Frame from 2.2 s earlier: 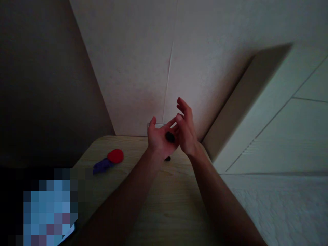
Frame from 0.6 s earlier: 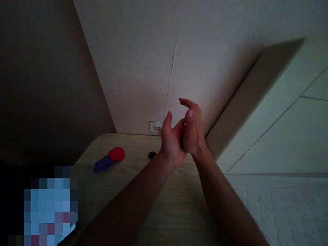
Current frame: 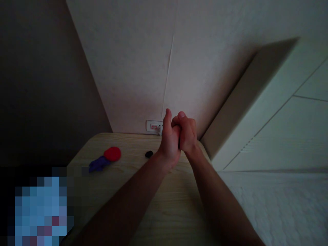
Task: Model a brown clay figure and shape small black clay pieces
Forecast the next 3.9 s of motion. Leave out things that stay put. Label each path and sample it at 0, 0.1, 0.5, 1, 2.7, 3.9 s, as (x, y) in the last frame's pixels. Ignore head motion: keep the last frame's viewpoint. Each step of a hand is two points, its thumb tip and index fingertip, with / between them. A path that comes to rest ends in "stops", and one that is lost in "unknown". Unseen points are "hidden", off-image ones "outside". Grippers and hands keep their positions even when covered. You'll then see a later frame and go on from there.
left hand: (170, 113)/(183, 124) (170, 113)/(184, 121) (170, 113)/(188, 113) (169, 112)/(194, 113) (174, 111)/(182, 127) (164, 113)/(188, 115)
right hand: (180, 111)/(175, 133) (179, 112)/(175, 133) (179, 114)/(174, 132) (181, 114)/(176, 131) (176, 112)/(172, 132) (194, 106)/(177, 116)

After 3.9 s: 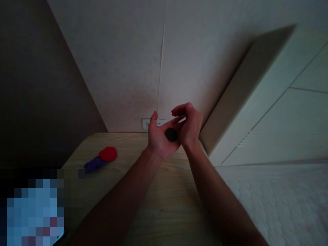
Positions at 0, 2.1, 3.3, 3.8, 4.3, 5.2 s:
flattened black clay piece: (171, 135) (173, 136) (173, 138) (173, 136) (174, 134) (182, 124)
left hand: (158, 110)/(183, 111) (169, 103)/(189, 113) (167, 109)/(181, 118) (155, 107)/(179, 116) (156, 105)/(174, 116) (186, 120)/(181, 116)
right hand: (188, 102)/(171, 113) (178, 105)/(167, 120) (179, 102)/(167, 121) (157, 113)/(155, 125) (181, 110)/(172, 128) (183, 118)/(181, 117)

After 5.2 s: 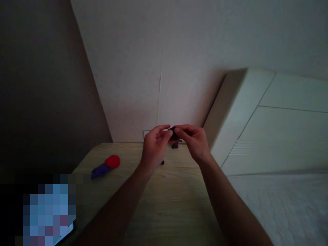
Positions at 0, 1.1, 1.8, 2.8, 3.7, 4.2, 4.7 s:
flattened black clay piece: (174, 134) (160, 176) (159, 176) (158, 177) (159, 174) (161, 173) (160, 175)
left hand: (176, 131)/(174, 128) (162, 173)/(163, 175) (160, 175)/(162, 179) (161, 175)/(161, 177) stops
right hand: (174, 129)/(173, 129) (161, 176)/(159, 169) (159, 179)/(159, 171) (159, 178)/(158, 172) (162, 175)/(160, 171) (161, 176)/(160, 168) (161, 177)/(160, 171)

